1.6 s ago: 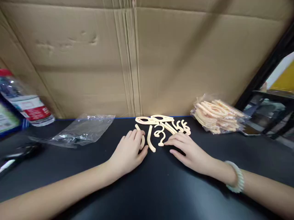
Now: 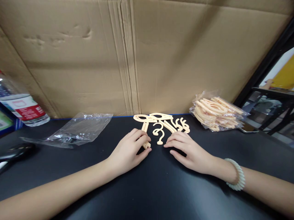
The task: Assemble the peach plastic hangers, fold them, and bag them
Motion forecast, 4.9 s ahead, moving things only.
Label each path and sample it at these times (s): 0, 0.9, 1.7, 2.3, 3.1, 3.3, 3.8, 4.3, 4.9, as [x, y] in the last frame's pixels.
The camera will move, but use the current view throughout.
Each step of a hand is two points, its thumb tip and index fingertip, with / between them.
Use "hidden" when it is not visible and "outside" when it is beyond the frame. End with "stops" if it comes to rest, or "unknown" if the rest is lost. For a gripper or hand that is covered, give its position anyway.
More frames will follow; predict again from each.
peach folding hanger body: [144, 119] [144, 119] [144, 119] [144, 119] [144, 119] [144, 119] [144, 119] [149, 118] [163, 116]
peach hanger hook: [160, 136] [156, 132] stops
left hand: [148, 146]/[150, 144] [152, 158]/[164, 143] [149, 150]/[156, 143] [145, 143]/[149, 143] [146, 145]/[150, 143] [146, 146]/[150, 144] [133, 124]/[135, 122] [145, 120]/[148, 115] [148, 123]/[158, 110]
right hand: [173, 150]/[165, 149] [170, 158]/[160, 148] [171, 156]/[161, 149] [171, 157]/[162, 155] [171, 158]/[162, 155] [171, 158]/[162, 155] [172, 158]/[163, 155] [174, 159]/[164, 155] [177, 153]/[170, 154]

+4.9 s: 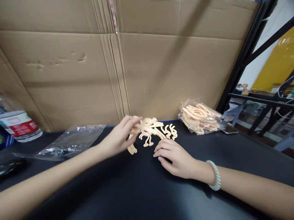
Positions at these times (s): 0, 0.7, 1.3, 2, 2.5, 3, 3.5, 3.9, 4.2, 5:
peach folding hanger body: [145, 125] [145, 164] [143, 165] [140, 159] [135, 156] [140, 159] [138, 175] [138, 174] [129, 191] [129, 193]
left hand: [135, 132]/[143, 120] [140, 168]/[150, 156] [138, 163]/[143, 154] [135, 159]/[136, 156] [131, 154]/[131, 153] [137, 165]/[139, 164] [140, 170]/[144, 172] [140, 168]/[148, 164] [146, 167]/[147, 167] [147, 167]/[145, 176]
right hand: [161, 157]/[155, 160] [156, 158]/[154, 160] [158, 160]/[162, 167] [154, 169]/[153, 170] [162, 146]/[160, 152] [158, 151]/[159, 151] [159, 158]/[157, 160] [158, 156]/[156, 156] [155, 167]/[155, 172] [154, 171]/[155, 177]

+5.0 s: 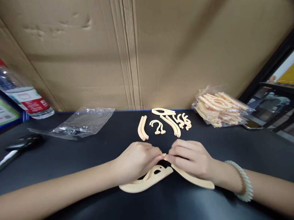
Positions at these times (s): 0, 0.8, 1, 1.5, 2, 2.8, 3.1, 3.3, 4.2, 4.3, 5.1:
peach folding hanger body: [146, 180] [142, 169] [142, 166] [137, 155] [147, 158] [153, 158] [151, 156] [150, 154] [149, 146] stops
small peach hanger clip hook: hidden [197, 153] [192, 115] [185, 125] [188, 122] stops
left hand: [162, 155]/[158, 163] [160, 148]/[156, 163] [160, 147]/[152, 162] [157, 142]/[157, 146] [156, 144]/[155, 137] [153, 135]/[161, 141] [161, 146]/[162, 139] [159, 144]/[159, 143] [157, 139]/[156, 137] [157, 139]/[156, 143] [156, 135]/[153, 140]
right hand: [170, 160]/[171, 165] [189, 145]/[180, 148] [192, 121]/[188, 121] [183, 128]/[178, 124] [172, 162]/[160, 156] [168, 180]/[163, 165] [168, 175]/[163, 163] [168, 170]/[165, 162] [173, 152]/[174, 158] [178, 151]/[174, 158] [182, 143]/[173, 145]

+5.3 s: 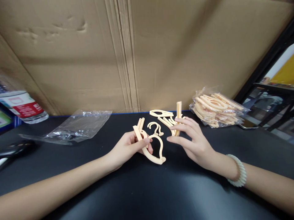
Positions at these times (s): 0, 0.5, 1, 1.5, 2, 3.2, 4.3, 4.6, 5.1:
peach folding hanger body: [146, 150] [146, 150] [146, 149] [147, 152] [148, 161] [159, 151] [151, 164] [138, 163] [137, 162]
curved peach hanger arm: [178, 120] [165, 126] stops
small peach hanger clip hook: hidden hidden hidden hidden hidden hidden [170, 154] [169, 145] [180, 124]
left hand: [153, 138]/[150, 143] [154, 139]/[151, 144] [153, 136]/[154, 132] [153, 139]/[150, 123] [159, 148]/[160, 142] [155, 153]/[156, 149] [155, 156]/[151, 165] [153, 142]/[153, 153] [152, 138]/[149, 146]
right hand: [184, 137]/[169, 140] [174, 138]/[168, 137] [173, 148]/[162, 142] [176, 153]/[166, 156] [174, 165]/[159, 147] [168, 150]/[166, 160] [175, 155]/[168, 153] [177, 148]/[169, 148] [191, 130]/[177, 127]

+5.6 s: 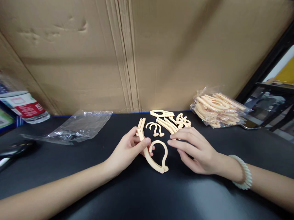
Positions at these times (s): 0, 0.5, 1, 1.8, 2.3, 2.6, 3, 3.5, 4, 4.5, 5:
peach folding hanger body: [147, 155] [149, 156] [150, 157] [147, 161] [142, 159] [144, 145] [148, 134] [137, 134] [139, 135] [137, 133] [139, 129]
curved peach hanger arm: [142, 125] [142, 125] [142, 125] [142, 125] [142, 125] [142, 125] [142, 125] [142, 125] [144, 131] [142, 128] [145, 128]
peach hanger hook: hidden hidden hidden hidden [178, 153] [178, 154] [177, 156] [178, 155] [182, 138] [156, 131] [156, 131]
left hand: [154, 138]/[146, 139] [152, 138]/[144, 138] [163, 172]/[167, 164] [163, 173]/[159, 175] [162, 172]/[160, 177] [150, 154]/[158, 154] [144, 150]/[152, 149] [142, 141]/[142, 140] [146, 147]/[144, 144] [144, 145]/[149, 141] [143, 144]/[150, 139]
right hand: [182, 150]/[168, 145] [170, 170]/[165, 162] [170, 169]/[170, 164] [168, 180]/[169, 170] [168, 160]/[170, 158] [168, 161]/[170, 160] [169, 163]/[170, 161] [170, 163]/[170, 161] [183, 141]/[177, 137] [171, 150]/[162, 148] [182, 133]/[172, 126]

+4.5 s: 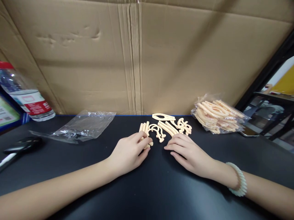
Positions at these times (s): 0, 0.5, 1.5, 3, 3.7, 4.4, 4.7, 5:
peach folding hanger body: [142, 134] [144, 131] [141, 128] stops
peach folding hanger: [164, 117] [164, 117] [164, 117] [162, 116] [167, 107] [163, 151] [158, 147] [158, 146]
curved peach hanger arm: [168, 130] [168, 130] [168, 127] [179, 128] stops
left hand: [148, 146]/[152, 143] [146, 145]/[153, 141] [147, 146]/[151, 140] [147, 147]/[155, 143] [148, 146]/[156, 143] [158, 152]/[160, 152] [149, 144]/[152, 144] [147, 143]/[153, 145]
right hand: [173, 153]/[165, 151] [184, 137]/[175, 129] [179, 143]/[169, 138] [169, 116]/[165, 112] [174, 109]/[173, 110] [168, 153]/[163, 138] [170, 148]/[168, 152] [188, 128]/[185, 133]

